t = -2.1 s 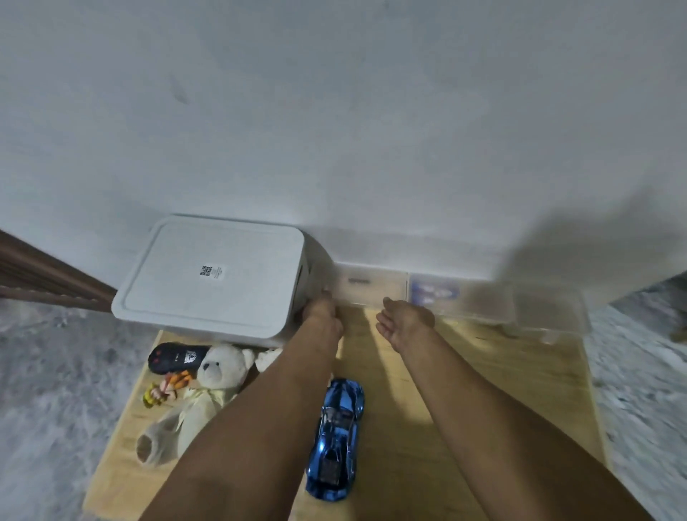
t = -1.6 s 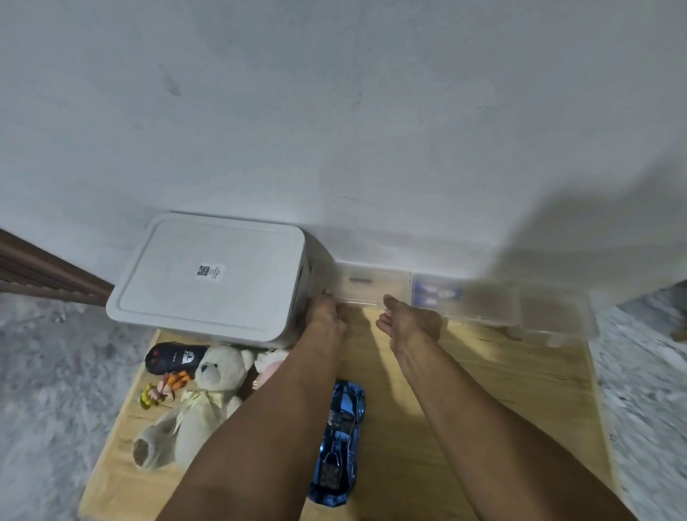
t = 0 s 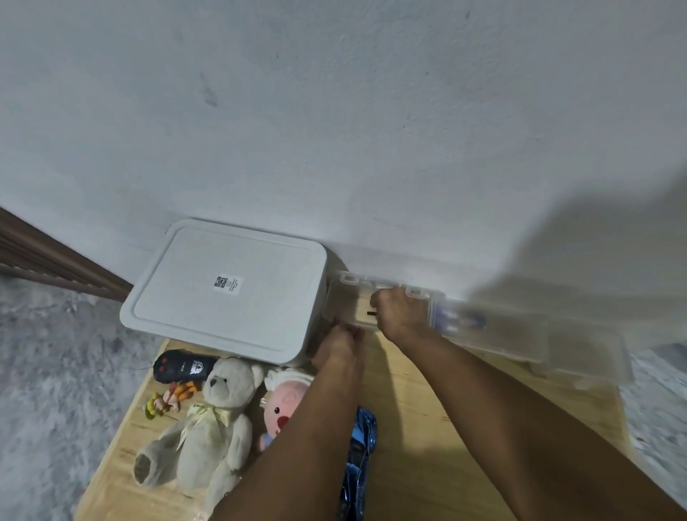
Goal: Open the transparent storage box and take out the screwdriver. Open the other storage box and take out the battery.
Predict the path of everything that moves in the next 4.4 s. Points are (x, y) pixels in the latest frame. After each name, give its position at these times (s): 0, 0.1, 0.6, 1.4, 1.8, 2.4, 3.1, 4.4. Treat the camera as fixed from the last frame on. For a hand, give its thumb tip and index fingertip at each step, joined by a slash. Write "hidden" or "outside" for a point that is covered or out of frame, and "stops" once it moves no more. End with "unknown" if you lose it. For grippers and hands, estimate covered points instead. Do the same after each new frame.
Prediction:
small black-handled screwdriver: (372, 314) (375, 311) (433, 314) (428, 341) (417, 382) (417, 385) (424, 395) (434, 398)
right hand: (391, 308)/(378, 303) (394, 313)/(378, 309) (425, 315)/(424, 301) (433, 365)/(424, 330) (423, 383)/(419, 380) (421, 384)/(419, 381) (432, 394)/(424, 385) (444, 397)/(427, 383)

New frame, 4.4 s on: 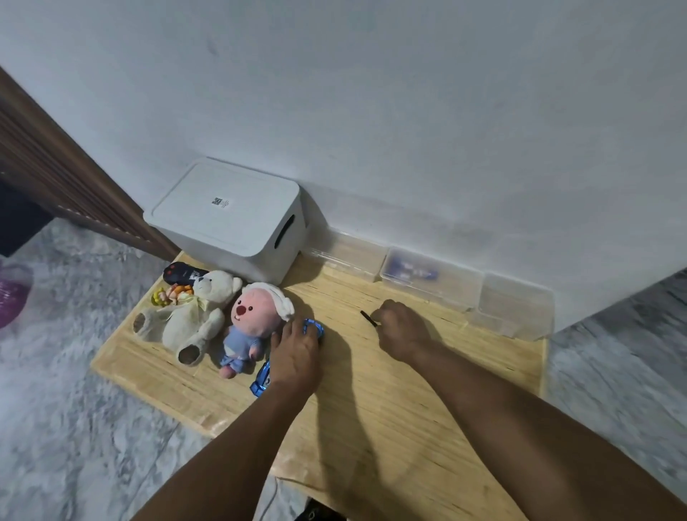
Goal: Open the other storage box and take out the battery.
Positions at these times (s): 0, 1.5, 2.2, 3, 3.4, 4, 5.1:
left hand: (308, 347)/(311, 320) (329, 349)/(319, 323) (400, 272)/(393, 277) (398, 274)/(395, 275) (400, 270)/(396, 276) (377, 284)/(382, 274) (394, 313)/(385, 265)
right hand: (383, 325)/(374, 315) (415, 305)/(414, 294) (444, 292)/(439, 299) (452, 289)/(449, 292) (462, 266)/(459, 262) (410, 268)/(407, 265) (415, 273)/(404, 277)

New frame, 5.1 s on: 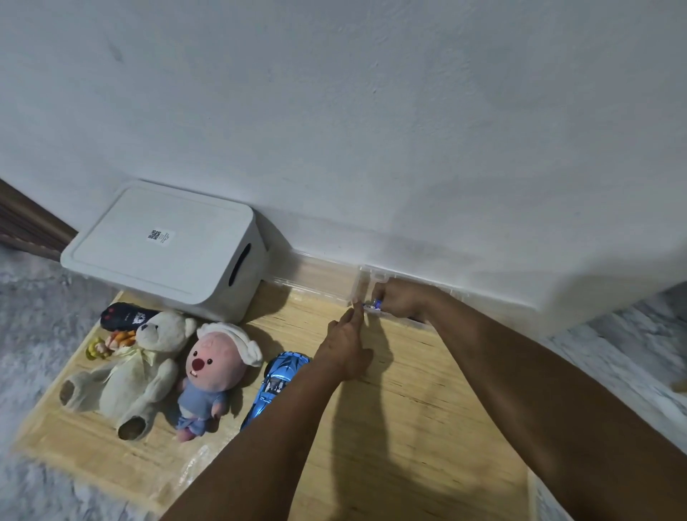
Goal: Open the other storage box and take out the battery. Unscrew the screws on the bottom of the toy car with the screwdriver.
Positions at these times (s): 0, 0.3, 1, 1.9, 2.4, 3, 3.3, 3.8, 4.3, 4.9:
transparent plastic storage box: (408, 295) (406, 301) (405, 304) (409, 305) (417, 328) stops
small black-handled screwdriver: (351, 370) (351, 370) (351, 370) (351, 370) (351, 370) (351, 370) (351, 370) (351, 370) (338, 360) (370, 367)
bunch of blue and white batteries: (378, 304) (368, 305) (404, 326) (399, 345) (403, 356) (412, 364) (416, 383) (409, 446) outside outside
blue toy car: (276, 385) (276, 385) (276, 385) (276, 385) (276, 385) (276, 385) (276, 385) (277, 441) (276, 405) (284, 397)
left hand: (368, 350)/(354, 296) (364, 354)/(351, 301) (369, 352)/(351, 302) (362, 311)/(352, 320) (353, 322)/(354, 300) (357, 347)/(370, 299) (354, 347)/(370, 297) (302, 363)/(295, 337) (286, 416)/(259, 392) (299, 399)/(274, 387)
right hand: (387, 302)/(375, 305) (372, 308)/(364, 311) (409, 319)/(406, 324) (415, 350)/(391, 329) (413, 379)/(400, 354) (414, 379)/(411, 351) (419, 371)/(412, 352) (379, 348)/(376, 340) (356, 356)/(346, 351) (382, 368)/(371, 369)

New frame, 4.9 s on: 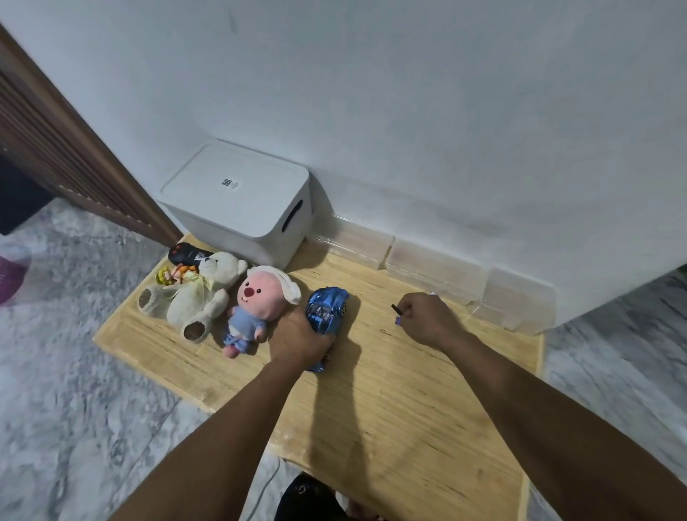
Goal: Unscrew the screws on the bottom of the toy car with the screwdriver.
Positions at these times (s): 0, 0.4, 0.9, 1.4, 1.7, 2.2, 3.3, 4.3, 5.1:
small black-handled screwdriver: (398, 312) (390, 286) (388, 306) (367, 249) (365, 246) (370, 239) (373, 233) (377, 228) (377, 225)
blue toy car: (323, 322) (332, 304) (327, 303) (338, 291) (339, 288) (346, 282) (356, 278) stops
black battery cover: hidden hidden (334, 304) (339, 291) (341, 289) (348, 282) (358, 278) stops
left hand: (334, 328)/(313, 317) (330, 303)/(336, 301) (326, 290)/(342, 296) (333, 290)/(345, 290) (343, 284)/(346, 282) (350, 276)/(353, 273) (359, 273)/(361, 270) (362, 269)/(365, 266) (361, 268)/(364, 264)
right hand: (408, 316)/(398, 317) (391, 289)/(391, 269) (390, 305)/(385, 289) (372, 241)/(378, 235) (367, 240)/(374, 233) (372, 233)/(377, 226) (379, 231)/(371, 221) (380, 218)/(378, 206) (371, 216)/(373, 207)

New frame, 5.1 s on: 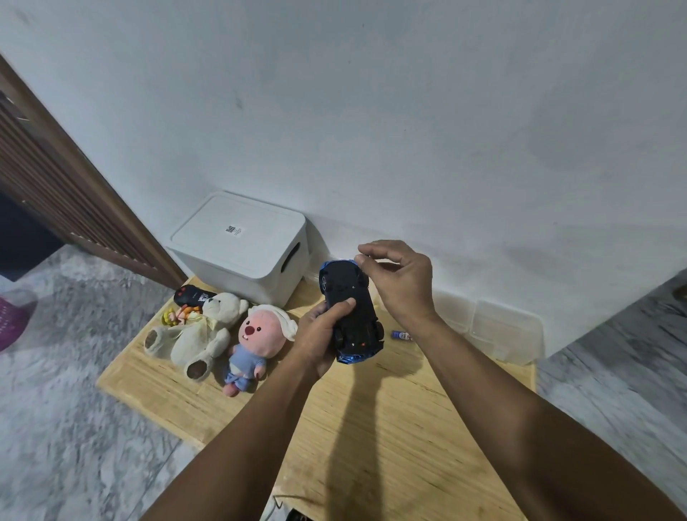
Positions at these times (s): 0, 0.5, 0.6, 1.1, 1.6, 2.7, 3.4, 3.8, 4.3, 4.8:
small black-handled screwdriver: (364, 265) (363, 266) (362, 266) (362, 265) (360, 267) (357, 287) (368, 341) (374, 366) (380, 367) (391, 366)
blue toy car: (351, 310) (351, 310) (351, 310) (352, 312) (350, 311) (346, 323) (318, 339) (321, 341) (327, 339) (343, 334)
black battery cover: (354, 310) (354, 310) (354, 310) (355, 311) (353, 311) (348, 323) (321, 338) (323, 341) (329, 339) (343, 333)
left hand: (353, 304)/(357, 301) (356, 304)/(356, 301) (355, 304)/(357, 302) (356, 305)/(356, 304) (353, 306)/(355, 303) (352, 317)/(352, 314) (322, 330)/(324, 329) (323, 332)/(326, 330) (321, 323)/(332, 327) (335, 322)/(352, 322)
right hand: (360, 257)/(360, 249) (365, 257)/(355, 250) (358, 257)/(358, 248) (357, 256)/(357, 245) (373, 253)/(365, 239) (356, 294)/(354, 296) (389, 371)/(376, 353) (391, 372)/(378, 362) (385, 360)/(377, 346) (342, 313)/(334, 307)

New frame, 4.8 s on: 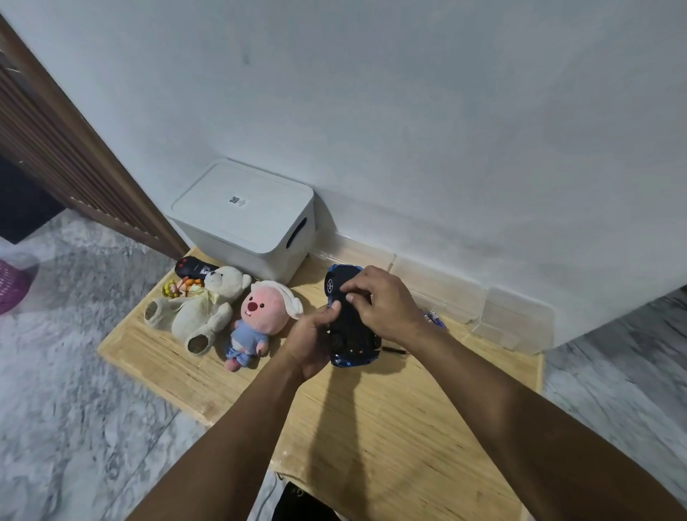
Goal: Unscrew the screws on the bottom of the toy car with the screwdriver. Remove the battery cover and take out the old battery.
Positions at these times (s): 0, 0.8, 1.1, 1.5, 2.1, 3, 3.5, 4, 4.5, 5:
blue toy car: (350, 316) (348, 314) (344, 314) (322, 320) (332, 312) (344, 303) (343, 297) (350, 297) stops
black battery cover: (351, 315) (351, 312) (353, 303) (385, 309) (381, 315) stops
single blue and white battery: hidden hidden hidden (322, 307) (332, 300) (341, 293) (347, 288) (356, 287) (357, 281) (375, 280)
left hand: (342, 303)/(360, 304) (336, 298)/(355, 303) (332, 299)/(349, 305) (311, 306)/(331, 312) (317, 297)/(341, 304) (350, 320)/(350, 293) (349, 317)/(347, 287) (354, 317)/(355, 290) (356, 310)/(356, 286) (352, 306)/(357, 284)
right hand: (350, 295)/(341, 287) (354, 296)/(349, 288) (359, 293)/(348, 285) (391, 303)/(392, 296) (380, 290)/(376, 285) (339, 291)/(348, 291) (349, 287)/(368, 281) (367, 287)/(376, 280) (353, 280)/(359, 278) (374, 281)/(372, 284)

